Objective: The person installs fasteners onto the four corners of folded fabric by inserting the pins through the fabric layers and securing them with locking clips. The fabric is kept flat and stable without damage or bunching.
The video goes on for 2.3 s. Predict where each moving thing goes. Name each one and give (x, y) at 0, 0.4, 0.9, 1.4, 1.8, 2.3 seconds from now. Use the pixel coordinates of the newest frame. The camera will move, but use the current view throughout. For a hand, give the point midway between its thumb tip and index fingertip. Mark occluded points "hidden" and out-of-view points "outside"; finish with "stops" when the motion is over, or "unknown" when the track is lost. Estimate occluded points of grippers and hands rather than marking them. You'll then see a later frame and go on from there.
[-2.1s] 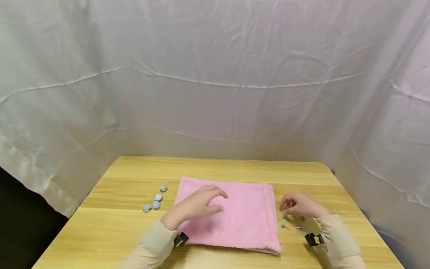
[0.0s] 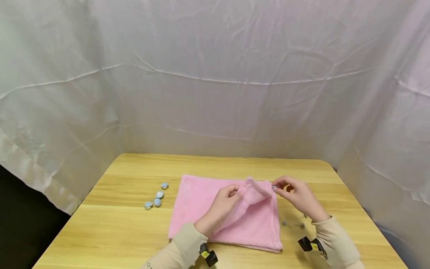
blue-headed fastener pin: (274, 188) (257, 195) (249, 197) (249, 197) (251, 195) hidden
right hand: (274, 188) (259, 196) (249, 198) (250, 195) (253, 187) (252, 195)

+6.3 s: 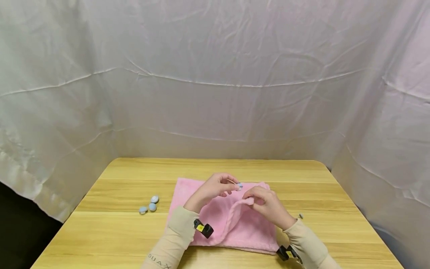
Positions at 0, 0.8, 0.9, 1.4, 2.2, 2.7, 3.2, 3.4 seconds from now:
round blue locking clip: (239, 185) (241, 191) (241, 191) (242, 192) (242, 195) (241, 196) (239, 192) (231, 186)
left hand: (240, 186) (242, 191) (243, 192) (243, 192) (234, 200) (238, 204) (232, 191) (225, 187)
right hand: (246, 201) (246, 201) (246, 201) (246, 200) (246, 201) (246, 201) (266, 195) (281, 195)

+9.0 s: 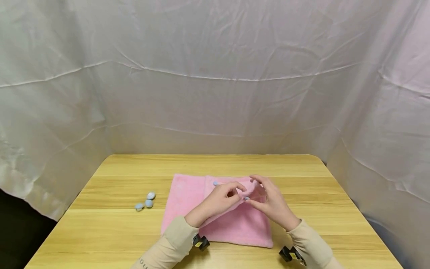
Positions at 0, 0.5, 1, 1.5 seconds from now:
left hand: (246, 195) (246, 196) (248, 198) (234, 195)

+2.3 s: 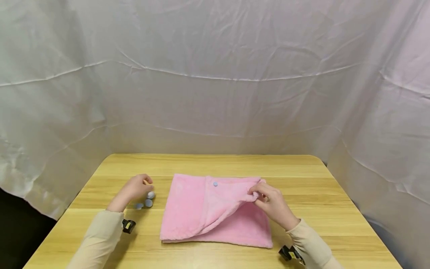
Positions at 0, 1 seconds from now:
left hand: (155, 186) (153, 195)

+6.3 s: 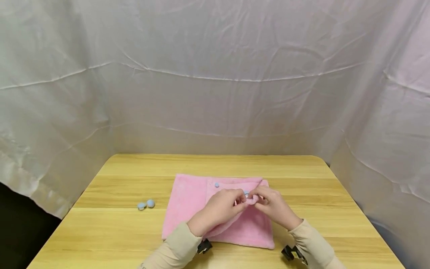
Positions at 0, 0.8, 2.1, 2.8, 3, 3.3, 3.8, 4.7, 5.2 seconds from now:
blue-headed fastener pin: hidden (296, 221) (296, 221) (296, 223) (296, 222) (296, 222) (295, 223) (294, 216) (284, 202)
round blue locking clip: (246, 194) (234, 183) (220, 186) stops
left hand: (247, 204) (230, 183) (213, 181) (243, 200) (252, 217) (255, 244) (253, 246) (252, 224) (244, 205)
right hand: (251, 201) (281, 190) (299, 222) (297, 223) (297, 223) (296, 223) (296, 223) (294, 216) (284, 203)

